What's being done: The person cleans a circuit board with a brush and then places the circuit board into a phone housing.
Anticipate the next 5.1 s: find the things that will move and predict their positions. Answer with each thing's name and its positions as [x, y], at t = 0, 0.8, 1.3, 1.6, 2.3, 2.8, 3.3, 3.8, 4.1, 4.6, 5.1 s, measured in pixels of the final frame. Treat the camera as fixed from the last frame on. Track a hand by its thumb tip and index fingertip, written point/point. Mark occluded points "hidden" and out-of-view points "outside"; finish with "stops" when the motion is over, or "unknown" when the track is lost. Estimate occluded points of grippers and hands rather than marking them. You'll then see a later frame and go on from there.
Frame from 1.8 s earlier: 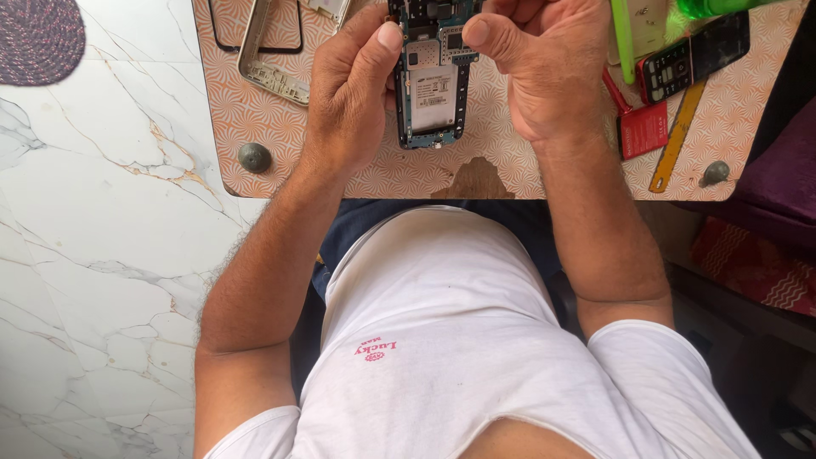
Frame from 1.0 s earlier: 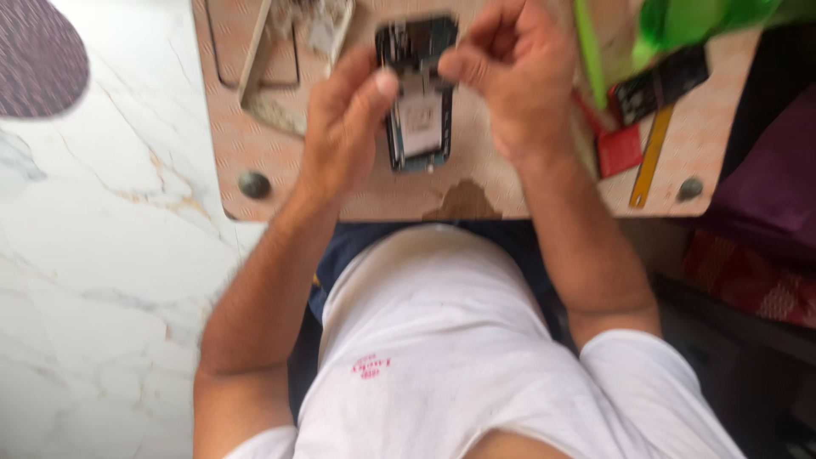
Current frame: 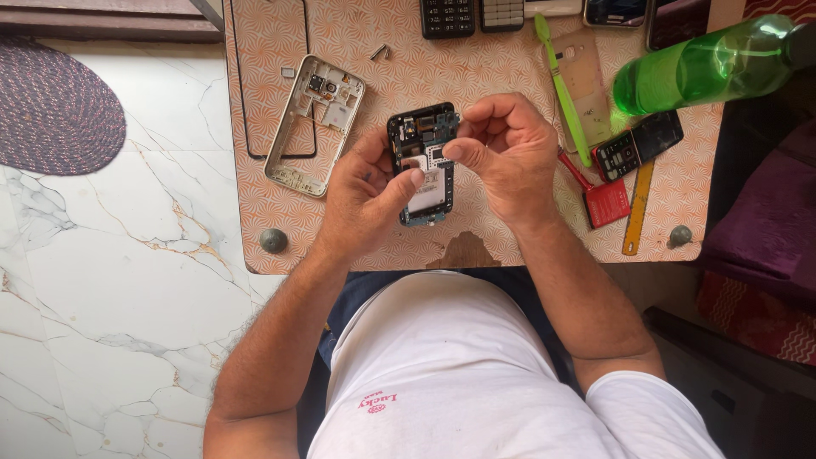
blue circuit board: [432, 145] [433, 143] [435, 134] [435, 141] [437, 139] [436, 134] [437, 136] [436, 148] [435, 154] [435, 162] [440, 153]
left hand: [420, 175]/[419, 138] [420, 173]/[423, 135] [421, 174]/[421, 133] [420, 176]/[422, 130] [422, 178]/[421, 132] [408, 167]/[412, 122] [418, 168]/[417, 123] [423, 175]/[417, 130] [410, 158]/[418, 127] [391, 160]/[404, 124] [393, 159]/[406, 120]
right hand: [449, 149]/[468, 116] [452, 144]/[469, 102] [429, 178]/[452, 94] [443, 175]/[447, 97] [450, 165]/[454, 98] [448, 160]/[469, 98] [451, 150]/[459, 123] [456, 162]/[464, 140] [451, 170]/[460, 146] [457, 176]/[467, 151] [462, 168]/[472, 145]

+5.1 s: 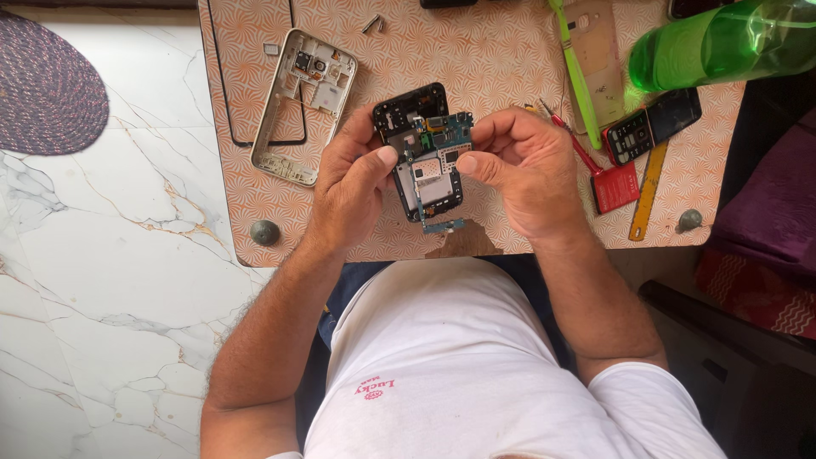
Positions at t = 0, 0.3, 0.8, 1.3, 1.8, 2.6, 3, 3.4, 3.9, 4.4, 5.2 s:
blue circuit board: [439, 147] [478, 127] [420, 125] [430, 130] [434, 139] [439, 149] [443, 144] [444, 141] [439, 142] [437, 138] [423, 132]
left hand: [388, 154]/[401, 108] [380, 150]/[390, 98] [379, 140]/[389, 99] [386, 150]/[395, 99] [395, 163]/[403, 104] [385, 166]/[397, 100] [383, 170]/[399, 102] [386, 174]/[401, 103] [390, 177]/[403, 101] [389, 177]/[404, 102] [400, 172]/[408, 102]
right hand: [463, 164]/[474, 137] [490, 144]/[508, 122] [410, 158]/[409, 144] [469, 134]/[489, 88] [469, 132]/[467, 114] [484, 140]/[475, 130] [494, 135]/[483, 126] [498, 135]/[488, 121] [493, 137]/[483, 123] [489, 136]/[480, 122] [469, 136]/[464, 126]

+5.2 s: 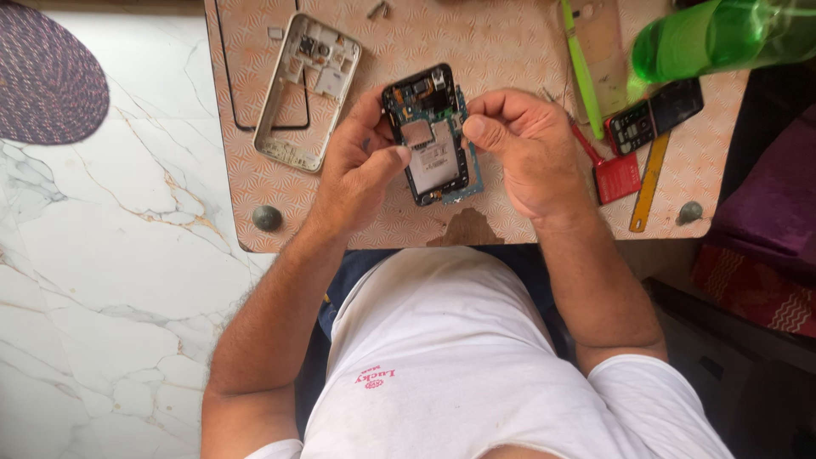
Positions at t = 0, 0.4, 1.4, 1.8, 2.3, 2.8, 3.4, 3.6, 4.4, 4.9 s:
left hand: [401, 158]/[410, 88] [402, 149]/[399, 91] [403, 147]/[398, 88] [405, 144]/[397, 90] [406, 144]/[400, 86] [412, 152]/[409, 93] [412, 151]/[412, 95] [411, 151]/[413, 99] [415, 153]/[418, 99] [415, 145]/[420, 104]
right hand: [471, 123]/[465, 113] [463, 120]/[462, 119] [458, 121]/[457, 117] [455, 122]/[455, 120] [456, 123]/[458, 118] [460, 130]/[459, 127] [459, 130]/[458, 128] [457, 132]/[459, 130] [424, 123]/[439, 64] [426, 129]/[431, 84]

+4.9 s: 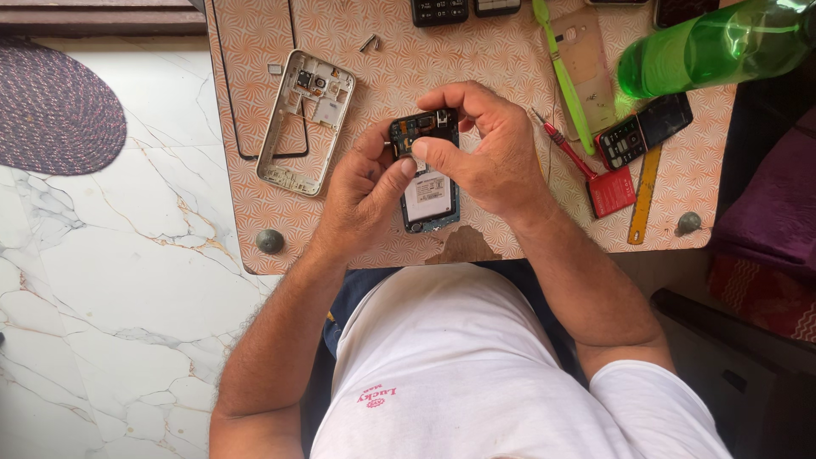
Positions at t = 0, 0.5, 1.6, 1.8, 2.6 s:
black phone chassis: [426, 170] [400, 145] [400, 150] stops
blue circuit board: [422, 149] [390, 123] [389, 127] stops
left hand: [411, 167]/[416, 126] [375, 143]/[372, 106] [378, 148]/[368, 117] [378, 149]/[368, 116] [382, 155]/[372, 119]
right hand: [421, 151]/[425, 107] [445, 211]/[450, 133] [435, 220]/[445, 152] [437, 220]/[436, 181] [434, 220]/[428, 203]

